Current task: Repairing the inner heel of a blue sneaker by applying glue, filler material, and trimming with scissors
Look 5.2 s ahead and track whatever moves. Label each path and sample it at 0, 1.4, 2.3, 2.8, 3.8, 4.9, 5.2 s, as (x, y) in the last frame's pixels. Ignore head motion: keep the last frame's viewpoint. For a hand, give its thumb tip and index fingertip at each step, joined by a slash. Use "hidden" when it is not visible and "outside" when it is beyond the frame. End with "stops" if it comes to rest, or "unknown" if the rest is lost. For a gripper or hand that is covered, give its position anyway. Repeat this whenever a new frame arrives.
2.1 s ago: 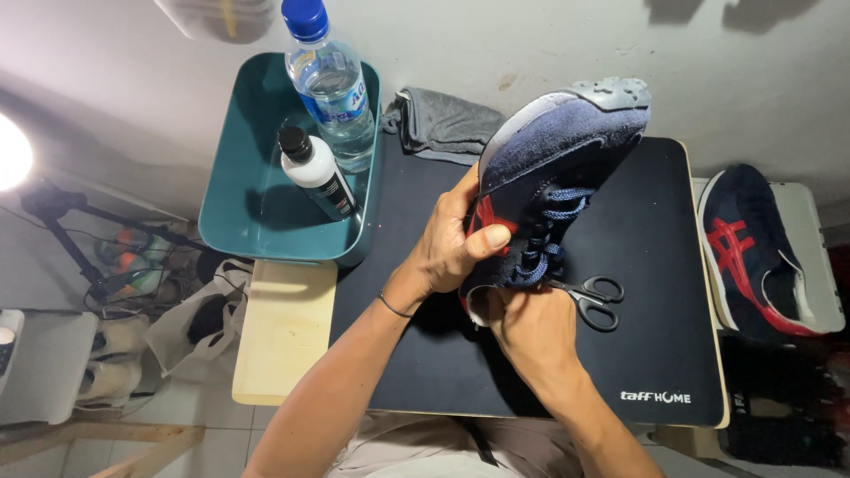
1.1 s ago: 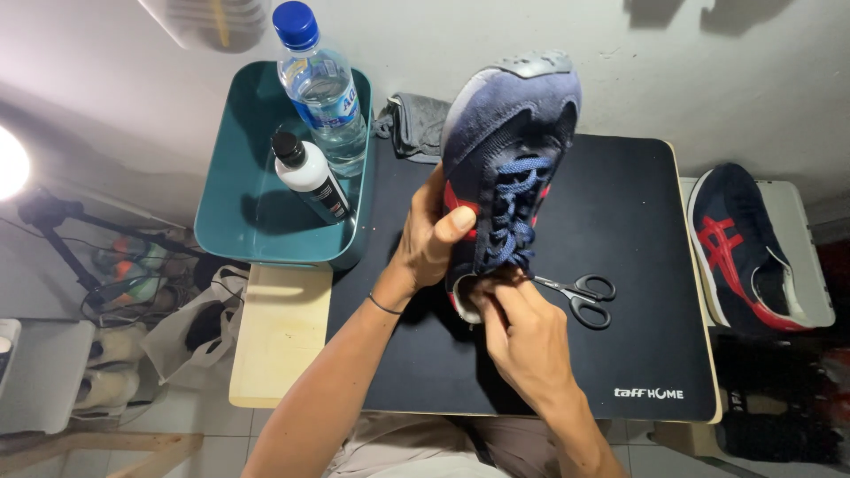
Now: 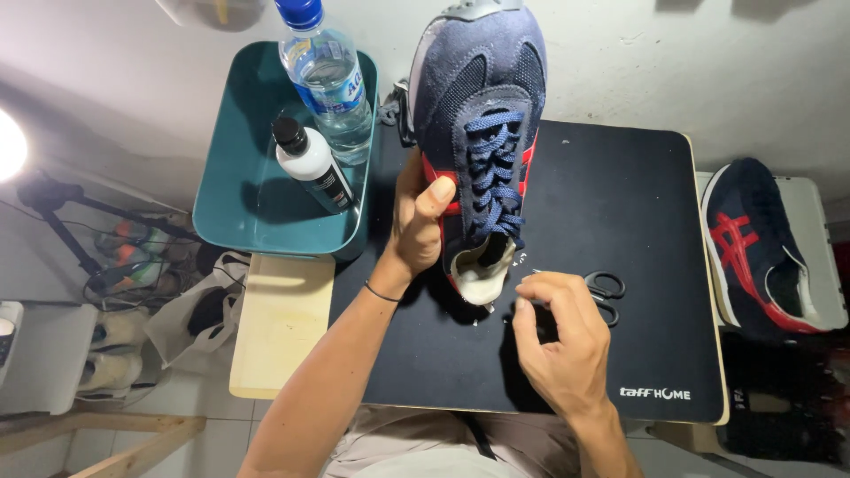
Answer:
navy sneaker with red stripes: (481, 153) (489, 146) (505, 161) (481, 156) (484, 148) (490, 152) (491, 154)
left hand: (448, 179)/(464, 137) (476, 161)/(467, 106) (520, 186)/(472, 121) (465, 146)/(489, 108) (443, 146)/(508, 141) (460, 162)/(482, 135) (467, 163)/(485, 136)
right hand: (528, 299)/(522, 295) (557, 267)/(546, 250) (548, 224)/(542, 236) (563, 213)/(565, 230) (477, 302)/(477, 271) (477, 270)/(478, 276) (478, 266)/(480, 272)

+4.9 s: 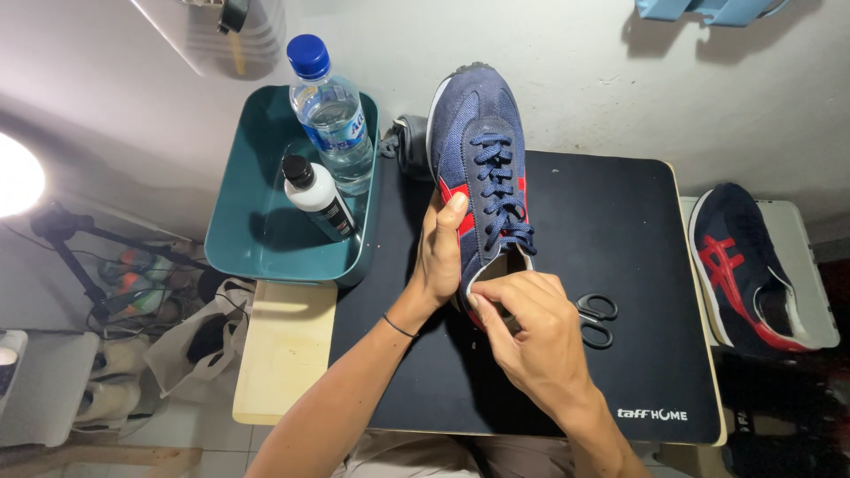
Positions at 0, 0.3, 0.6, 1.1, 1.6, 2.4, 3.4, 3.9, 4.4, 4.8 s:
navy sneaker with red stripes: (483, 186) (485, 188) (485, 187) (483, 188) (481, 189) (487, 189) (494, 198) (493, 196) (497, 198) (500, 199)
left hand: (456, 196)/(476, 169) (462, 196)/(479, 171) (459, 193)/(487, 173) (461, 195)/(478, 169) (462, 196)/(479, 167) (463, 194)/(490, 170) (466, 197)/(496, 178) (473, 198)/(490, 172) (476, 200)/(495, 170) (473, 206)/(492, 175)
right hand: (474, 296)/(475, 301) (475, 292)/(477, 298) (480, 290)/(479, 299) (482, 292)/(482, 300) (486, 285)/(484, 295) (486, 296)/(478, 291) (481, 283)/(480, 292) (482, 277)/(480, 286) (486, 283)/(480, 287) (478, 285)/(473, 292)

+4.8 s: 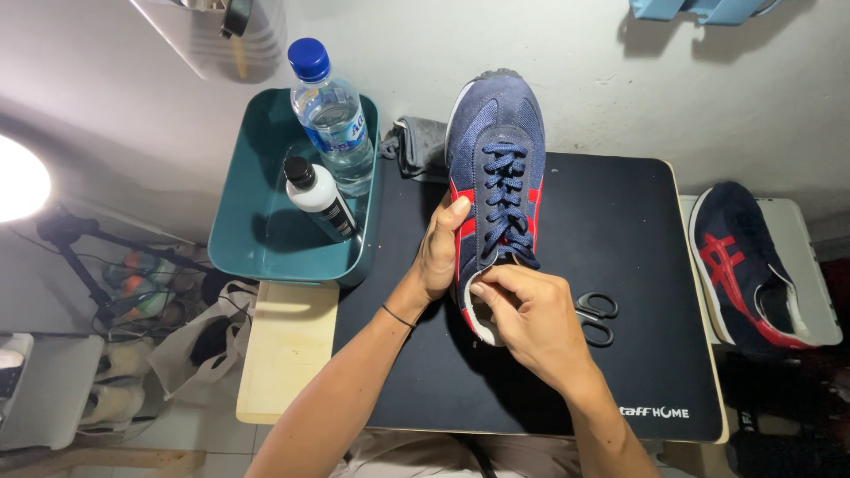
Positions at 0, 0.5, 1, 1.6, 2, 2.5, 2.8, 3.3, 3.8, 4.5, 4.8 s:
navy sneaker with red stripes: (497, 197) (495, 197) (521, 207) (530, 220) stops
left hand: (471, 203)/(490, 173) (472, 197)/(494, 172) (483, 201)/(499, 191) (494, 222)/(484, 226) (475, 232)/(477, 235) (472, 228)/(477, 233) (475, 253)/(470, 255) (471, 254)/(475, 256) stops
right hand: (476, 281)/(471, 288) (474, 279)/(467, 282) (483, 284)/(481, 291) (488, 249)/(480, 263) (482, 246)/(470, 256) (483, 250)/(473, 252) (479, 252)/(469, 253) (475, 256)/(469, 259) (479, 254)/(474, 264) (478, 260)/(470, 265) (475, 264)/(467, 270)

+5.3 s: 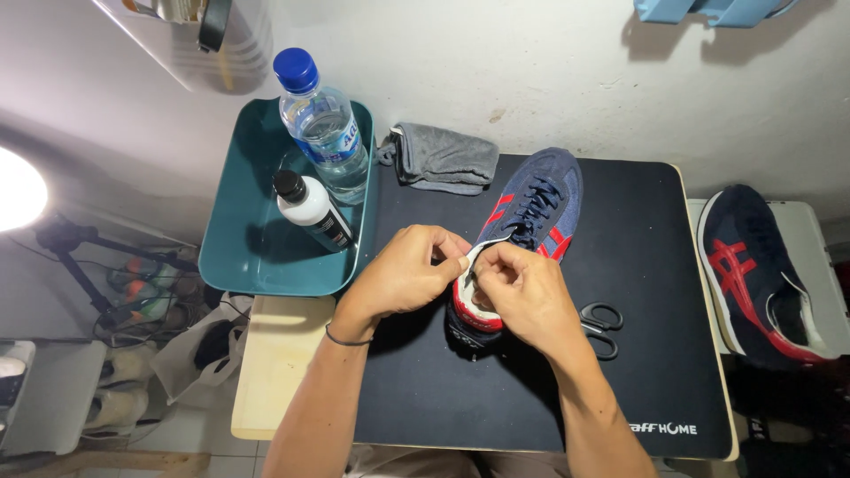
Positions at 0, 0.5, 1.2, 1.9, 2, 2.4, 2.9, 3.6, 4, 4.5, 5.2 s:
navy sneaker with red stripes: (526, 228) (524, 229) (515, 230) (512, 223) (508, 226) (496, 225) (497, 222) (503, 222) (535, 316) (490, 399) (486, 401)
small black scissors: (596, 328) (596, 328) (596, 328) (596, 328) (567, 322) (591, 300) (629, 313) stops
small white lining scraps: hidden hidden (487, 339) (487, 339) (487, 339) (487, 339) (501, 316) (518, 300) stops
left hand: (462, 264)/(465, 272) (473, 268)/(462, 268) (461, 240)/(451, 253) (460, 231)/(456, 236) (459, 230)/(456, 236) (454, 219)/(449, 221) (447, 225)/(449, 205) (456, 221)/(474, 196) (475, 285)/(514, 263) (449, 355)/(482, 351) (490, 356)/(490, 294)
right hand: (477, 272)/(472, 277) (486, 265)/(479, 271) (518, 334)/(515, 337) (543, 323)/(548, 318) (552, 323)/(558, 303) (575, 310)/(578, 297) (474, 398)/(468, 334) (513, 355)/(505, 315) (761, 319)/(708, 273) (543, 348)/(552, 320) (527, 284)/(550, 286)

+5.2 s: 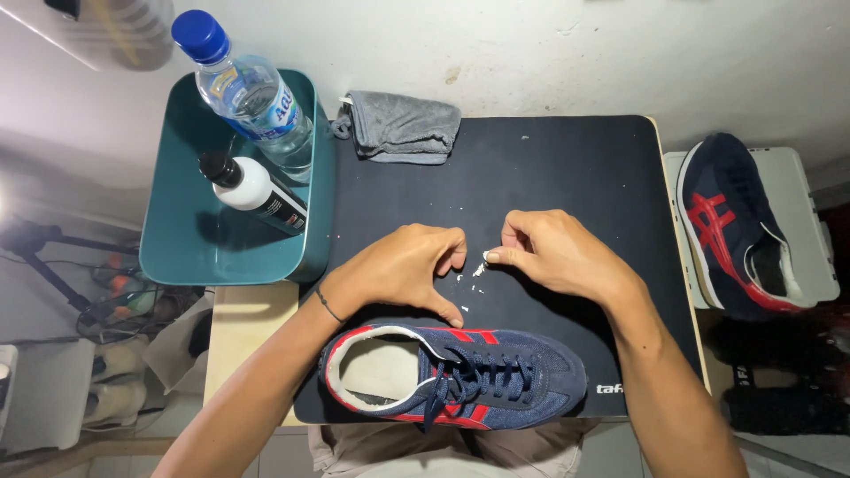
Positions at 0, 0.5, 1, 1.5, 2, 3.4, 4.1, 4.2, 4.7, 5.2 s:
small white lining scraps: (481, 267) (486, 257) (487, 242) (475, 260) (474, 257) (490, 243) (493, 245) (490, 246) (497, 209) (497, 188)
left hand: (454, 331)/(453, 267) (466, 235)/(453, 235) (455, 318)/(455, 249) (454, 244)/(458, 237) (455, 269)/(453, 261) (462, 267)/(450, 264) (487, 202)/(477, 201) (491, 199)/(482, 197) (478, 179)/(484, 167) (466, 187)/(480, 173)
right hand: (491, 255)/(515, 255) (484, 310)/(501, 249) (483, 296)/(501, 240) (485, 242)/(492, 221) (474, 266)/(479, 260) (508, 178)/(506, 182) (492, 260)/(488, 234) (487, 257)/(484, 238) (496, 212)/(500, 215) (500, 231)/(512, 217)

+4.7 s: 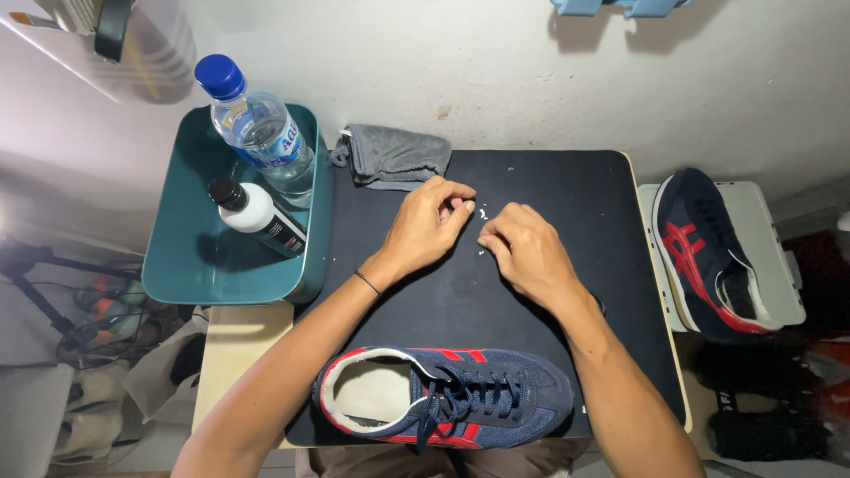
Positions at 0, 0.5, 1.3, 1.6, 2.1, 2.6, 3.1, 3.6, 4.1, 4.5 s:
small white lining scraps: (483, 234) (483, 214) (483, 214) (483, 214) (483, 214) (480, 209) (485, 203) (490, 193) (489, 193) (479, 194)
left hand: (466, 206)/(472, 195) (455, 213)/(468, 200) (444, 208)/(460, 182) (446, 211)/(457, 182) (463, 221)/(467, 179) (454, 195)/(459, 165) (440, 198)/(455, 168) (439, 190)/(451, 166) (445, 191)/(455, 170) (444, 192)/(451, 185)
right hand: (483, 237)/(486, 239) (486, 254)/(497, 241) (484, 247)/(484, 237) (482, 238)/(491, 240) (500, 220)/(495, 206) (490, 195)/(489, 201) (516, 229)/(484, 211) (487, 227)/(479, 196) (477, 229)/(467, 195) (467, 242)/(455, 209)

